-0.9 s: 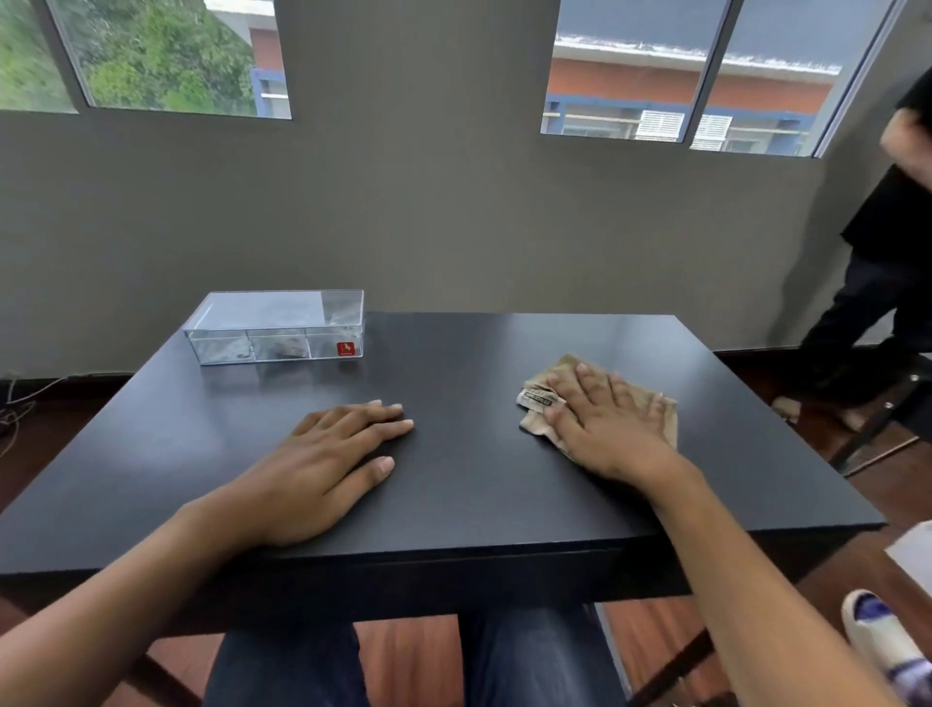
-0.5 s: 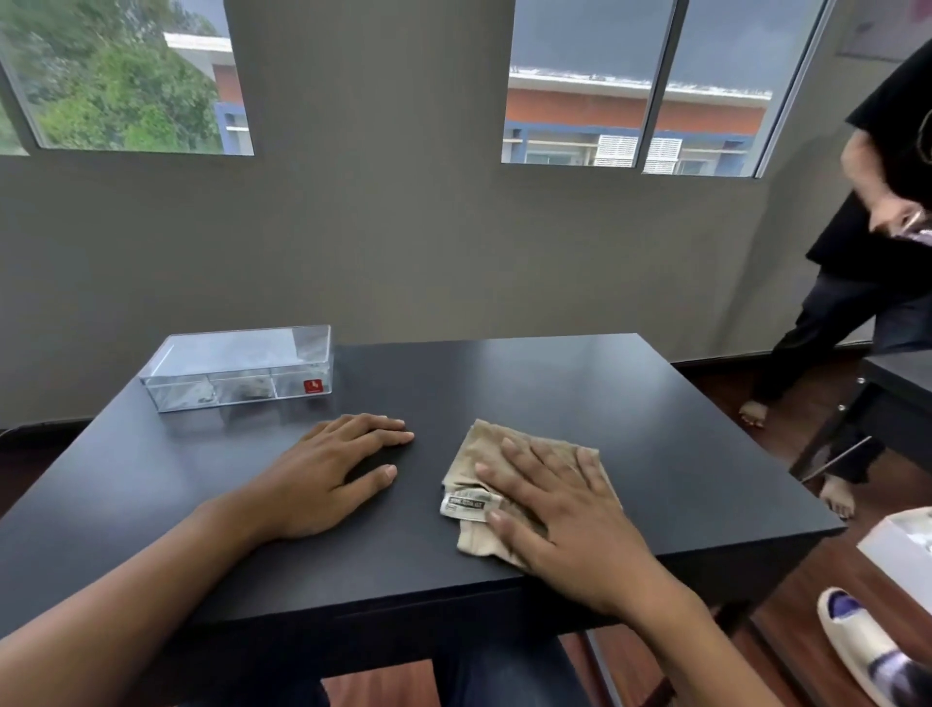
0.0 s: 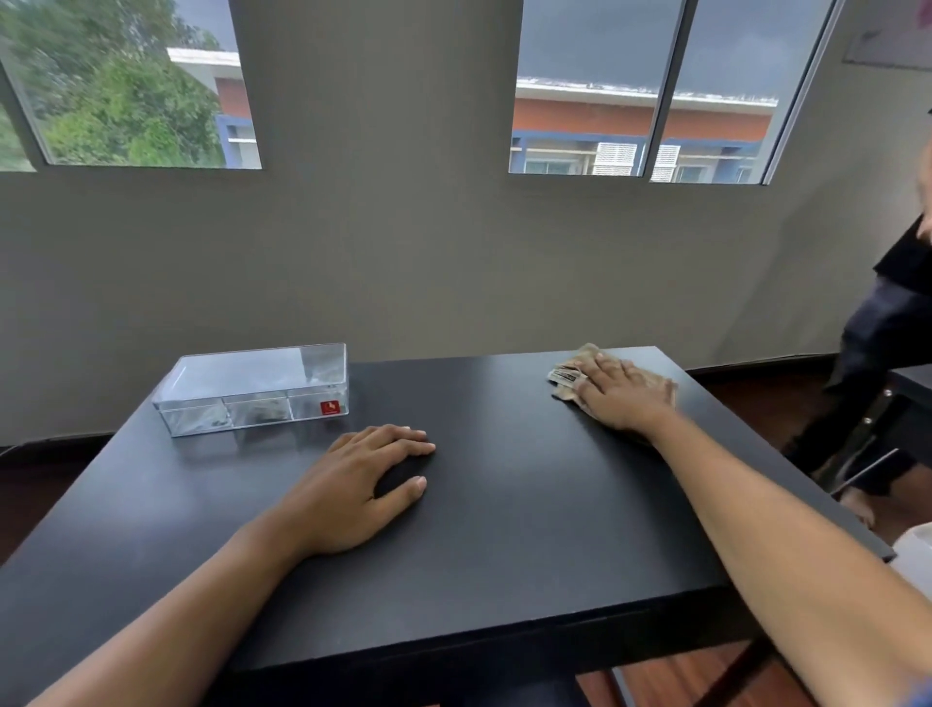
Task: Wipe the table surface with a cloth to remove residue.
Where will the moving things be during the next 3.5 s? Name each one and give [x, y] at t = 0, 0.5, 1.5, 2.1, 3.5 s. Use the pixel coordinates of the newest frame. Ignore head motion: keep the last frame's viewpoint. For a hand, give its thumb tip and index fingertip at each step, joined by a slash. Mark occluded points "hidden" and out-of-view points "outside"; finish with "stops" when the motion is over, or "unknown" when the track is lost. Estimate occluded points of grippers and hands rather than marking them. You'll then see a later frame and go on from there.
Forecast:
beige cloth with label: [612, 385] [487, 435] [733, 486] [659, 458] [720, 494]
left hand: [422, 477]/[434, 446] [416, 474]/[424, 455] [515, 480]/[509, 457] [518, 476]/[513, 453] [483, 478]/[485, 452]
right hand: [582, 380]/[582, 358] [457, 444]/[444, 408] [726, 438]/[707, 432] [627, 441]/[604, 405] [638, 447]/[619, 419]

